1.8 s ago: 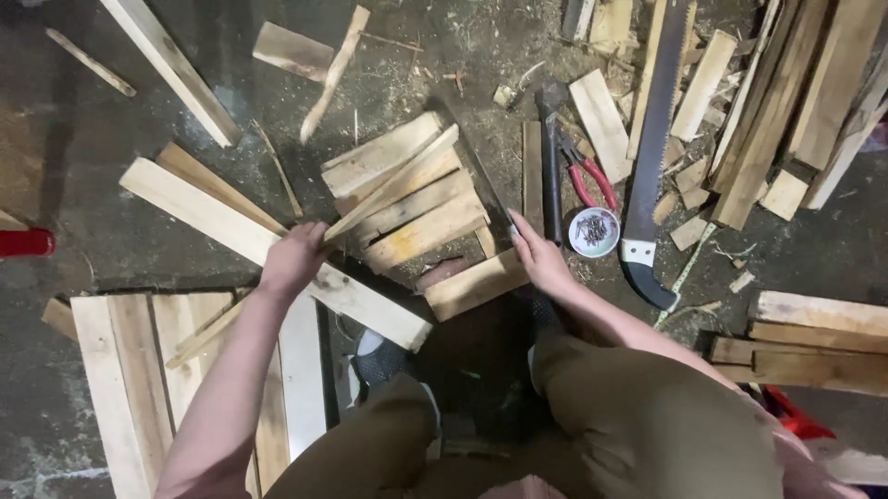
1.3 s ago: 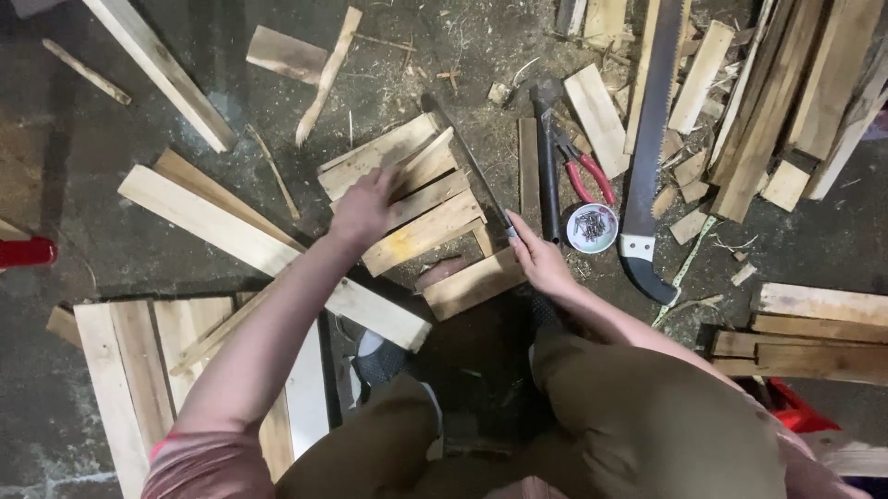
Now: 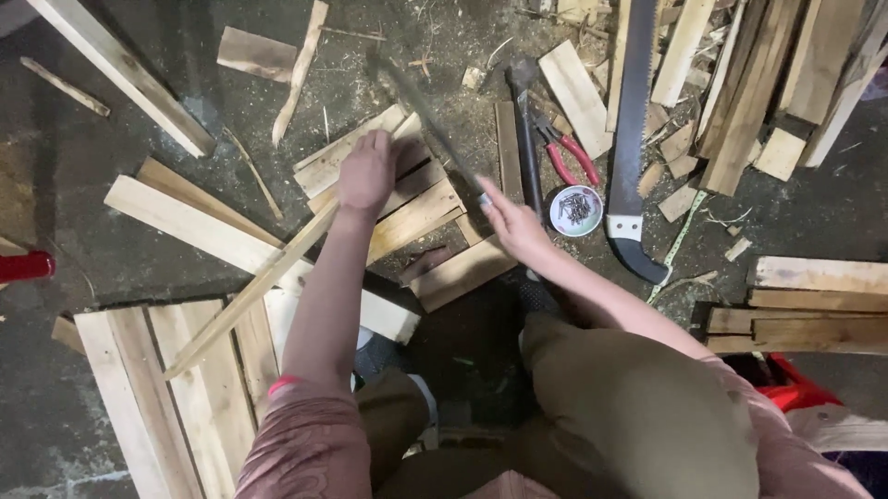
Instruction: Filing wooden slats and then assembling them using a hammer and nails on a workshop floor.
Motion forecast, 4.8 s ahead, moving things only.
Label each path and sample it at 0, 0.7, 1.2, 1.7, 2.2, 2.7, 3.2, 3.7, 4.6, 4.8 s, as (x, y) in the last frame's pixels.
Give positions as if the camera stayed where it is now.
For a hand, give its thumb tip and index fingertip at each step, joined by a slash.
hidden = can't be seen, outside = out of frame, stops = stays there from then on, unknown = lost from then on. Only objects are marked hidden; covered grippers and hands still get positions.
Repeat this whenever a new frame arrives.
long pale wooden plank: (293, 249) (289, 246) (272, 222) (271, 229) (261, 233) (263, 232) (260, 233) (267, 229) (255, 224) (297, 212)
curved machete with wooden handle: (477, 190) (502, 194) (506, 190) (495, 193) (481, 193) (487, 186) (488, 184) (544, 177) (678, 210) (680, 208)
left hand: (396, 154)/(383, 146) (405, 170)/(381, 134) (371, 146)/(366, 133) (374, 150)/(378, 138) (369, 143)/(373, 138) (371, 144)/(375, 140) (364, 144)/(370, 138) (372, 143)/(371, 138) (309, 183)/(289, 185) (334, 155)/(343, 166)
right hand: (485, 207)/(474, 176) (511, 216)/(501, 183) (513, 220)/(512, 183) (506, 219)/(498, 181) (493, 216)/(483, 186) (496, 208)/(487, 178) (498, 208)/(488, 175) (548, 204)/(545, 165) (649, 214)/(655, 170) (605, 196)/(610, 141)

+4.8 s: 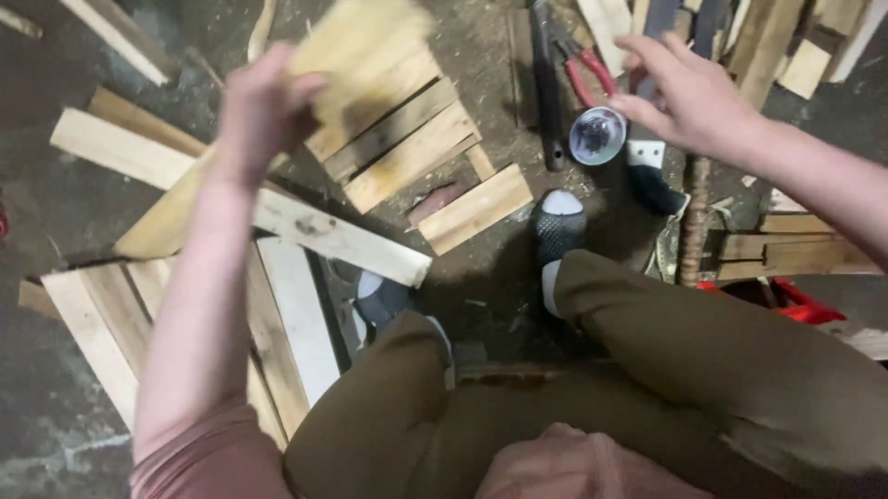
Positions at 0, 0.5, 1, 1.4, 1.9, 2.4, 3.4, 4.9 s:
long pale wooden plank: (264, 128) (361, 181) (357, 151) (274, 147) (246, 158) (216, 184) (203, 222) (203, 222)
short tan wooden slat: (475, 209) (475, 209) (459, 228) (461, 200) (451, 160) (431, 169) (434, 154) (466, 150)
medium-short pale wooden slat: (608, 25) (608, 25) (608, 25) (608, 25) (608, 25) (608, 25) outside (318, 160)
left hand: (299, 66)/(312, 78) (381, 211)/(371, 141) (381, 157)/(360, 91) (282, 126)/(273, 69) (274, 170)/(238, 91) (276, 169)/(251, 96) (407, 160)/(392, 140) (363, 107)/(364, 95)
right hand: (614, 103)/(620, 37) (475, 163)/(472, 186) (497, 204)/(475, 188) (497, 214)/(489, 201) (484, 177)/(474, 164) (468, 201)/(459, 169) (551, 0)/outside (467, 134)/(457, 110)

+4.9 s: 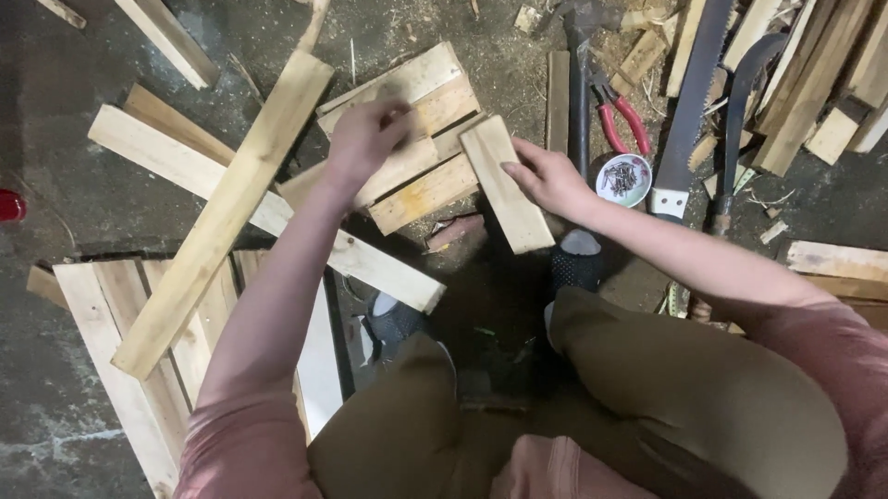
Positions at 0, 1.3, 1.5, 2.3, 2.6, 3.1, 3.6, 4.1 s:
short tan wooden slat: (506, 184) (484, 173) (486, 165) (517, 195) (525, 176) (513, 166) (507, 157) (506, 164)
medium-short pale wooden slat: (358, 175) (416, 189) (419, 186) (457, 186) (471, 174) (410, 127) (426, 132) (424, 136)
left hand: (408, 126)/(410, 114) (435, 138)/(418, 129) (431, 138)/(424, 139) (477, 144)/(464, 136) (454, 191)/(461, 177) (399, 153)/(397, 148) (418, 156)/(424, 143) (415, 157)/(419, 150)
right hand: (509, 168)/(502, 142) (516, 191)/(507, 175) (518, 184)/(510, 167) (502, 170)/(497, 163) (513, 147)/(512, 131) (494, 154)/(485, 112) (493, 141)/(484, 108) (488, 150)/(483, 115)

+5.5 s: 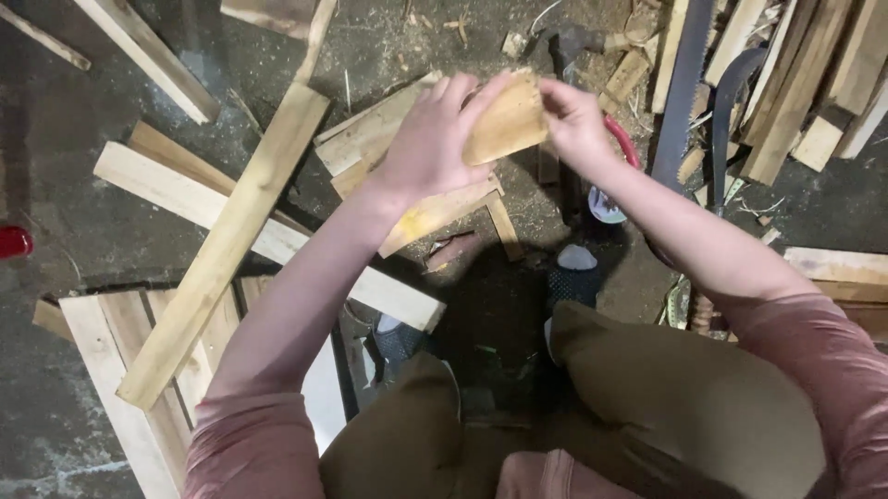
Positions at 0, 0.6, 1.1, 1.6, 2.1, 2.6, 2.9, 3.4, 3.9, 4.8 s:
short tan wooden slat: (544, 125) (546, 143) hidden hidden hidden hidden hidden hidden hidden (520, 106)
medium-short pale wooden slat: (479, 134) (465, 162) (464, 178) (465, 183) (470, 187) (474, 190) (470, 188) (467, 167) (463, 158) (454, 146)
left hand: (492, 162)/(507, 70) (486, 146)/(508, 115) (494, 168)/(496, 144) (498, 176)/(502, 153) (489, 163)/(499, 152) (496, 161)/(501, 160) (493, 171)/(497, 159) (498, 147)/(497, 135) (479, 123)/(487, 113) (446, 115)/(461, 106)
right hand: (536, 110)/(520, 85) (549, 119)/(528, 101) (538, 154)/(528, 137) (535, 159)/(532, 134) (538, 157)/(535, 141) (615, 114)/(613, 95) (609, 202)/(612, 195) (601, 198)/(605, 196) (606, 202)/(610, 203) (521, 112)/(514, 109)

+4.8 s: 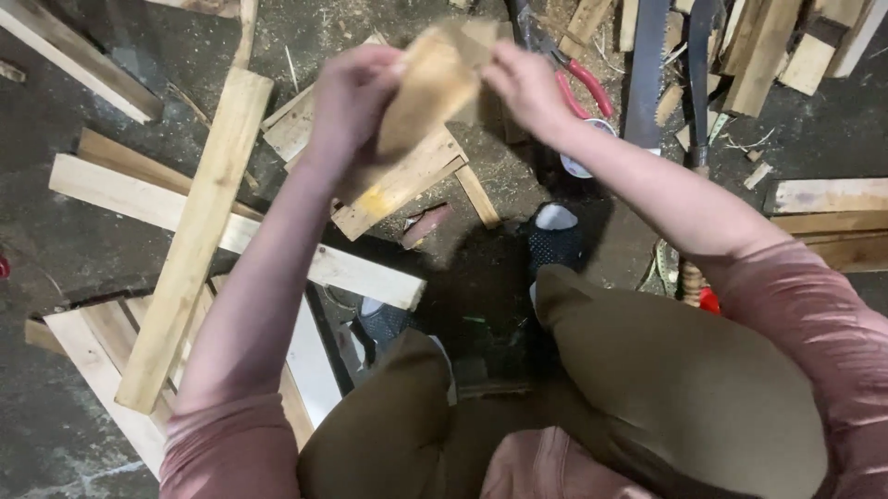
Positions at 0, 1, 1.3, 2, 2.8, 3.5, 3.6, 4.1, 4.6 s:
short tan wooden slat: (481, 58) (470, 168) (469, 170) (458, 200) (460, 201) (465, 196) (466, 196) (458, 194) (456, 190)
medium-short pale wooden slat: (411, 111) (393, 140) (396, 140) (404, 159) (398, 159) (399, 146) stops
left hand: (397, 77)/(411, 65) (404, 149)/(406, 122) (398, 148)/(410, 122) (403, 167)/(423, 139) (426, 164)/(423, 150) (416, 150)/(421, 141) (418, 152)/(419, 143) (414, 153)/(417, 146) (412, 146)/(415, 139)
right hand: (484, 65)/(476, 63) (465, 142)/(453, 130) (464, 144)/(454, 131) (465, 179)/(451, 132) (467, 180)/(455, 132) (468, 170)/(454, 127) (469, 164)/(454, 127) (602, 127)/(602, 122) (589, 142)/(591, 137)

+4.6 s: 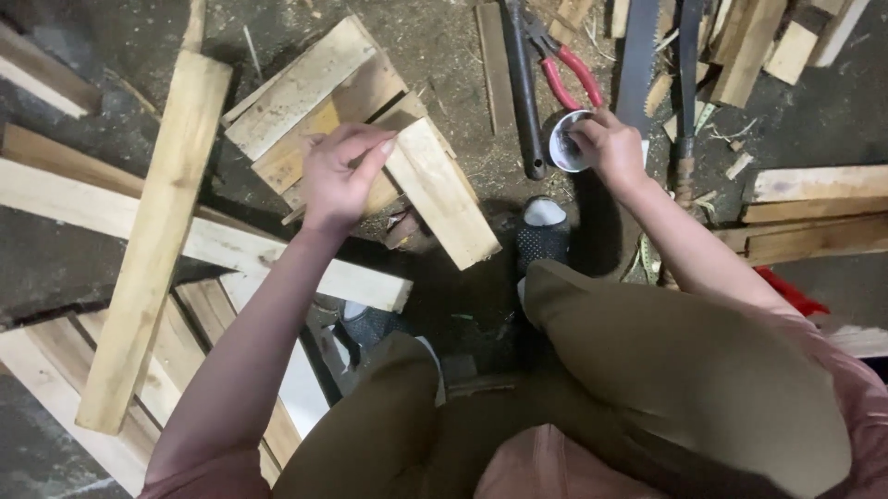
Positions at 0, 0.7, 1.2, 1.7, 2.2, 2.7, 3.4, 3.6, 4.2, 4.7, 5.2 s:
small metal nail: hidden hidden hidden hidden hidden hidden hidden hidden (479, 135) (398, 141) (404, 146)
right hand: (572, 136)/(575, 132) (488, 128)/(482, 118) (539, 101)/(553, 116) (580, 141)/(582, 134) (572, 139)/(576, 136) (583, 130)/(585, 132) (576, 133)/(570, 125) (570, 140)/(569, 133) (490, 133)/(482, 133) (413, 140)/(411, 138) (417, 148)/(406, 143)

